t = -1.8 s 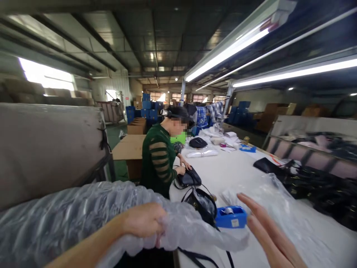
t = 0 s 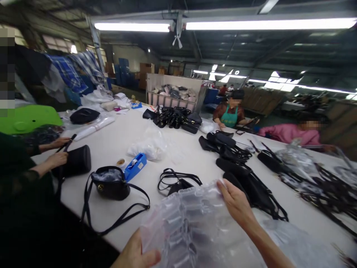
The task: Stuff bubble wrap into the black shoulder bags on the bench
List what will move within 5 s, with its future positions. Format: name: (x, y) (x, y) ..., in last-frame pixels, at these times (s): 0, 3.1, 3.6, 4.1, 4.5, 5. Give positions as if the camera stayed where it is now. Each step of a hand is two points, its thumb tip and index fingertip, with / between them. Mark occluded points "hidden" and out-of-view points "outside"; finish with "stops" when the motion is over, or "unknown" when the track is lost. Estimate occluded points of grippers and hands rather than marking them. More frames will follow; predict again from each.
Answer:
clear bubble wrap sheet: (195, 227) hidden hidden (120, 191) (119, 194) (119, 194)
black shoulder bag: hidden (184, 207) (184, 207) (184, 207) (182, 208) (188, 248)

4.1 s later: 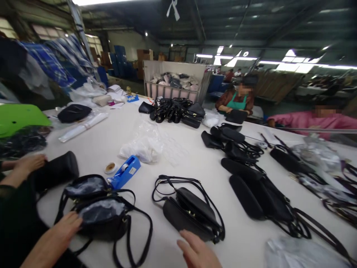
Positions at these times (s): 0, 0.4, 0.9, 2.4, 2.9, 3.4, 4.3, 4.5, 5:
clear bubble wrap sheet: (100, 211) (91, 219) stops
black shoulder bag: (102, 221) (96, 229) stops
black shoulder bag: (183, 221) (179, 222) outside hidden hidden hidden hidden hidden hidden
left hand: (66, 229)/(81, 225) (70, 230)/(80, 219) (167, 256)/(178, 250) unknown
right hand: (195, 247)/(185, 237) (207, 238)/(195, 230) outside unknown

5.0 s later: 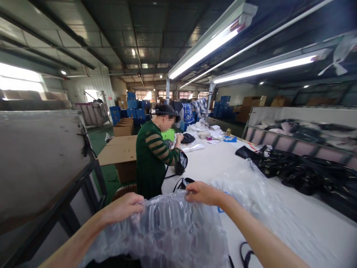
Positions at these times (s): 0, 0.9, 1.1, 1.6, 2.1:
clear bubble wrap sheet: (173, 231) (178, 254) (200, 252) outside outside
long bubble wrap strip: (98, 249) (98, 257) hidden hidden hidden
left hand: (143, 211)/(140, 215) (138, 222)/(140, 221) unknown

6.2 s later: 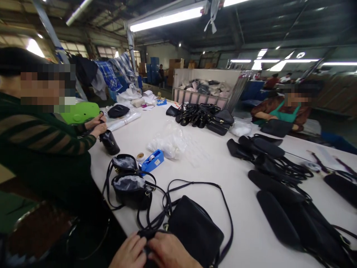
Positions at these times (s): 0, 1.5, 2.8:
clear bubble wrap sheet: hidden (148, 186) (154, 189)
black shoulder bag: (148, 246) (146, 204) (153, 211)
black shoulder bag: (195, 229) (247, 223) outside
right hand: (154, 256)/(150, 250) (264, 234)/(256, 224) (237, 262)/(232, 266)

